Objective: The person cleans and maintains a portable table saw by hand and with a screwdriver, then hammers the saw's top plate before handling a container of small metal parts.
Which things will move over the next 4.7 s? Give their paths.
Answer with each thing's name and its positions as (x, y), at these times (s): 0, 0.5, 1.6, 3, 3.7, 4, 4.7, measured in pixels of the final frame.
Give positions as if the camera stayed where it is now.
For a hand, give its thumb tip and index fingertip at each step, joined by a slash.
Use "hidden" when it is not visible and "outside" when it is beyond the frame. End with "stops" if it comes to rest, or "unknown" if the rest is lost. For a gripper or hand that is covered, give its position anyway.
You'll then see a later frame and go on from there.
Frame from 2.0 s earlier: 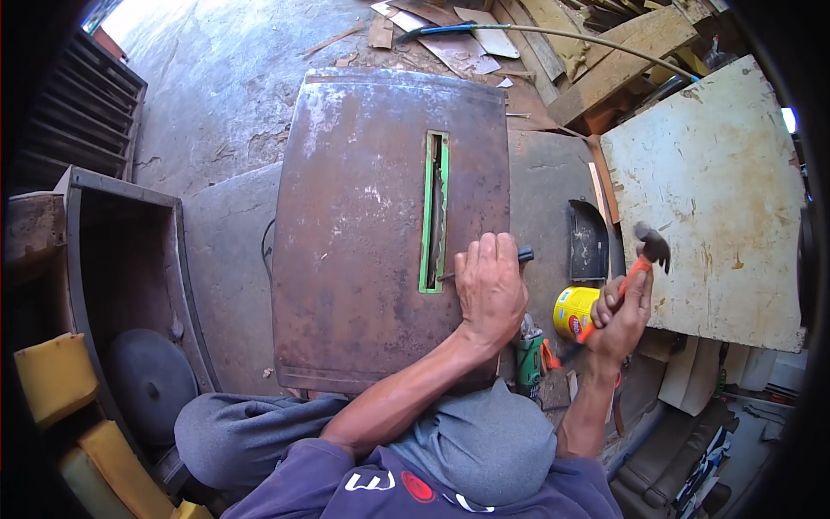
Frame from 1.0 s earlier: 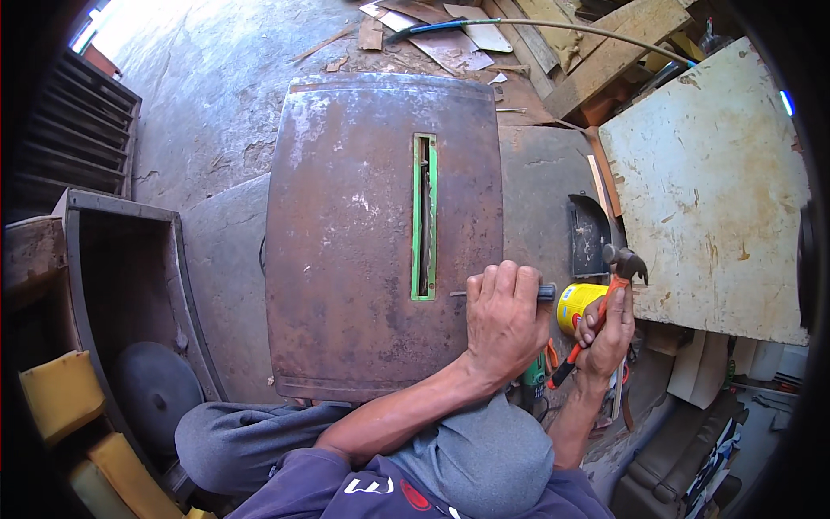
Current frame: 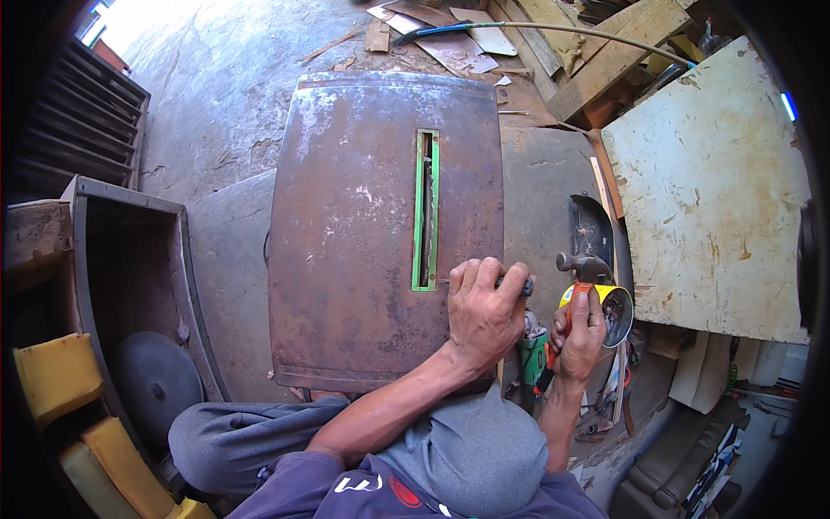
claw hammer with orange handle: (580, 296) (574, 296) (566, 295) (522, 330) (540, 301) (541, 298) (544, 281)
black-handled screwdriver: (508, 284) (506, 280) (510, 285) (419, 113) (441, 125) (436, 125) (452, 133)
left hand: (524, 283)/(522, 275) (522, 276)/(519, 270) (525, 278)/(518, 273) (431, 104)/(440, 112) (458, 126)/(460, 130) (453, 122)/(451, 137) (480, 136)/(461, 152)
right hand: (584, 292)/(573, 277) (578, 291)/(567, 278) (570, 290)/(558, 279) (497, 336)/(509, 332) (517, 301)/(530, 298) (519, 301)/(531, 291) (528, 279)/(544, 258)

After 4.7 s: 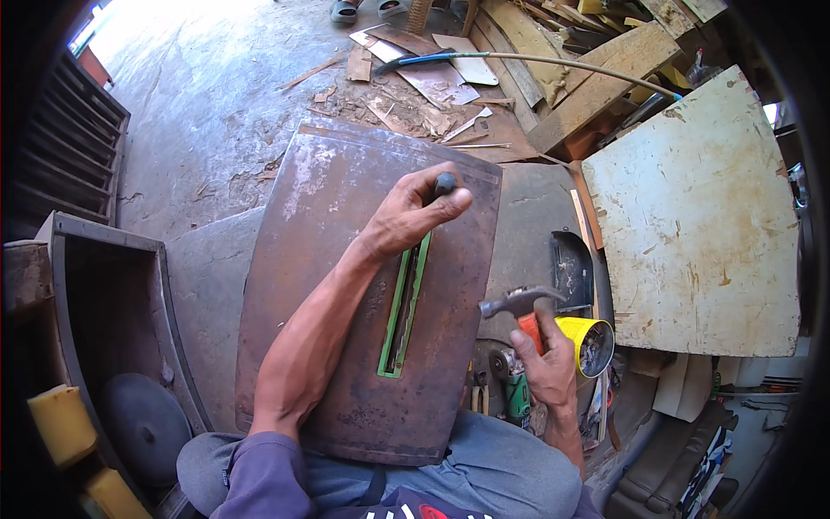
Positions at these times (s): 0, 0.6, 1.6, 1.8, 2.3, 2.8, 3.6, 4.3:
claw hammer with orange handle: (529, 331) (634, 232) (575, 310) (568, 309) (568, 309) (567, 302) (602, 315) (578, 315)
black-handled screwdriver: (441, 191) (449, 194) (494, 258) (494, 252) (493, 253) (496, 249) (495, 237) (502, 272)
left hand: (471, 197)/(449, 209) (482, 204)/(452, 207) (514, 277)/(499, 262) (513, 268)/(499, 254) (520, 273)/(500, 254) (527, 261)/(491, 255) (527, 244)/(496, 244) (525, 293)/(517, 280)
right hand: (514, 331)/(528, 307) (580, 231)/(607, 181) (573, 308)/(568, 294) (565, 310)/(558, 299) (563, 310)/(558, 297) (564, 301)/(558, 287) (601, 313)/(602, 286) (588, 309)/(578, 295)

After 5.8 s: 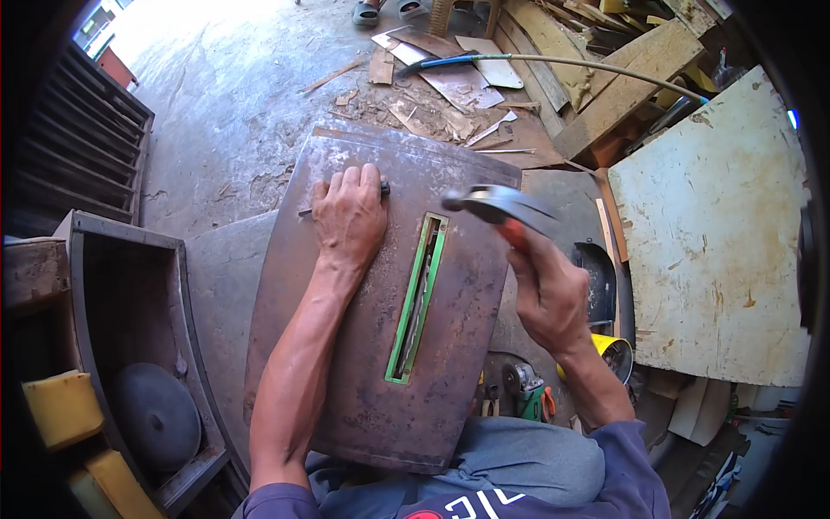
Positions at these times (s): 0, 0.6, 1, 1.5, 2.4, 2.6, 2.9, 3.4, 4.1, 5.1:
claw hammer with orange handle: (516, 236) (493, 239) (523, 238) (493, 234) (502, 255) (517, 244) (496, 235) (505, 234) (495, 389) (525, 344)
black-handled screwdriver: (361, 195) (368, 198) (370, 185) (371, 191) (379, 181) (374, 187) (380, 188) (383, 183) (383, 179) (376, 184)
rusty portable table saw: (383, 291) (383, 291) (383, 291) (383, 291) (383, 291) (383, 291) (383, 291) (383, 291) (383, 291) (391, 275)
left hand: (379, 183)/(368, 182) (382, 186)/(375, 185) (393, 180)/(381, 181) (385, 181)/(381, 179) (401, 175)/(389, 172) (394, 181)/(383, 178) (400, 176)/(389, 172) (400, 174)/(394, 170) (406, 175)/(395, 167) (400, 182)/(387, 176)
right hand: (498, 254)/(501, 213) (505, 255)/(503, 214) (509, 250)/(516, 209) (497, 254)/(492, 220) (503, 274)/(500, 234) (501, 258)/(499, 219) (504, 245)/(506, 204) (509, 251)/(509, 213) (484, 395)/(482, 368) (506, 339)/(518, 325)

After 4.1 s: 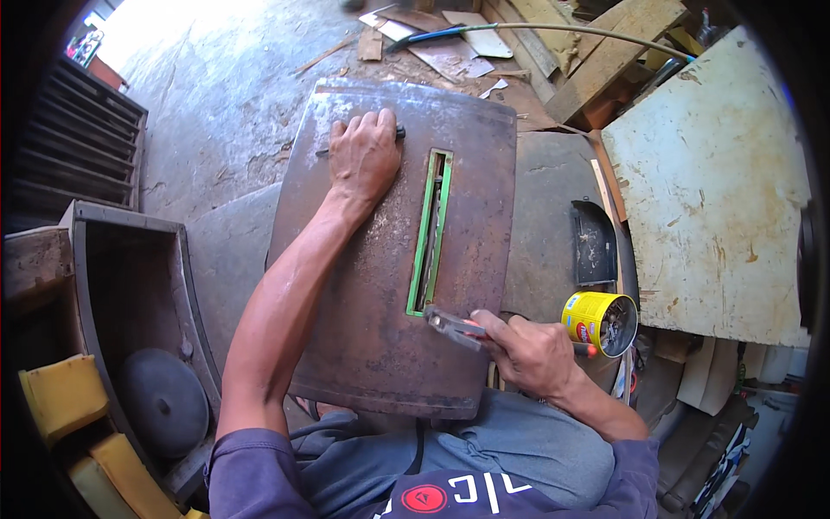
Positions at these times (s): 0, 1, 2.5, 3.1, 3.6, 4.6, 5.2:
claw hammer with orange handle: (499, 339) (527, 300) (526, 307) stops
black-handled screwdriver: (375, 139) (368, 144) (171, 300) (178, 322) (177, 320) (181, 316) (164, 313)
rusty portable table saw: (394, 241) (407, 235) (274, 220) (265, 229) stops
left hand: (397, 133)/(386, 126) (392, 140)/(378, 135) (197, 277)/(184, 221) (191, 299)/(184, 236) (188, 298)/(184, 233) (190, 295)/(187, 230) (197, 279)/(175, 234)
right hand: (488, 346)/(484, 316) (508, 295)/(520, 282) (321, 285)/(309, 281) (257, 180)/(258, 182) (262, 157)/(247, 155) (250, 141)/(244, 147) (246, 154)/(233, 153)

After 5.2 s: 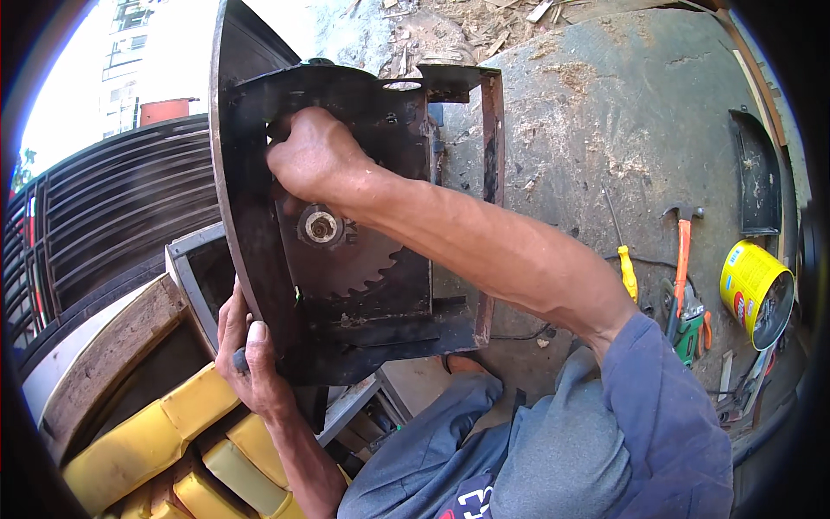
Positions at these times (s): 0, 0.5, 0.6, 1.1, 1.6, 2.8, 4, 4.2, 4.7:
black-handled screwdriver: (241, 359) (243, 361) (243, 362) (249, 363) (253, 360) (254, 359) (264, 365) (263, 368) (261, 396)
rusty portable table saw: (342, 215) (342, 218) (343, 219) (349, 228) (348, 228) (347, 222) (361, 219) (356, 224) (363, 221)
left hand: (258, 326)/(238, 274) (256, 327)/(239, 275) (258, 325)/(239, 275) (263, 324)/(241, 275) (268, 321)/(242, 275) (269, 320)/(241, 274) (283, 327)/(248, 275) (279, 328)/(246, 279) (278, 439)/(240, 375)
right hand: (281, 156)/(273, 156) (281, 146)/(284, 149) (277, 149)/(284, 149) (274, 182)/(277, 140) (277, 185)/(277, 151) (281, 155)/(281, 150) (280, 156)/(284, 139) (268, 172)/(274, 144) (272, 387)/(317, 412)

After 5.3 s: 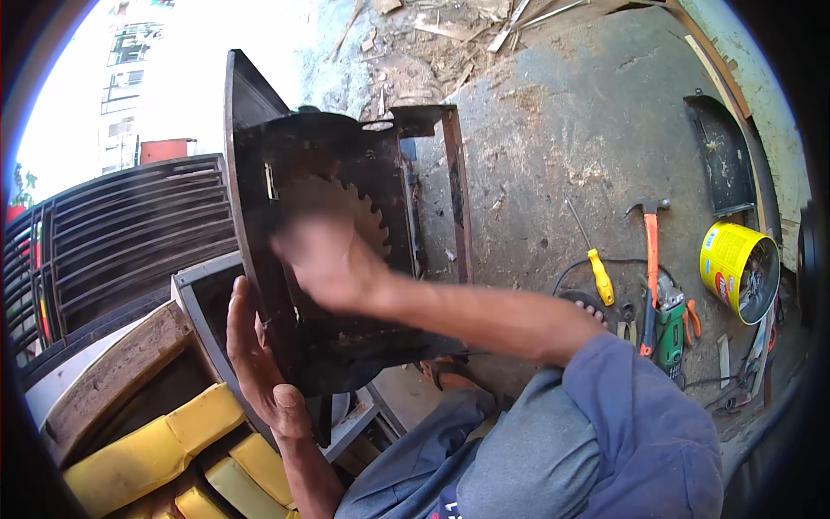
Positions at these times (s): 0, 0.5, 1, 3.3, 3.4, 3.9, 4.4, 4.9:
left hand: (290, 402)/(231, 293) (287, 391)/(248, 300) (280, 385)/(241, 302) (303, 376)/(282, 313) (305, 375)/(284, 314) (310, 373)/(295, 318) (301, 376)/(295, 322) (314, 384)/(311, 329)
right hand: (271, 236)/(292, 243) (255, 239)/(278, 256) (284, 299)/(307, 307) (266, 213)/(285, 227) (260, 212)/(281, 225) (280, 186)/(290, 191) (284, 183)/(295, 185) (300, 177)/(316, 175)

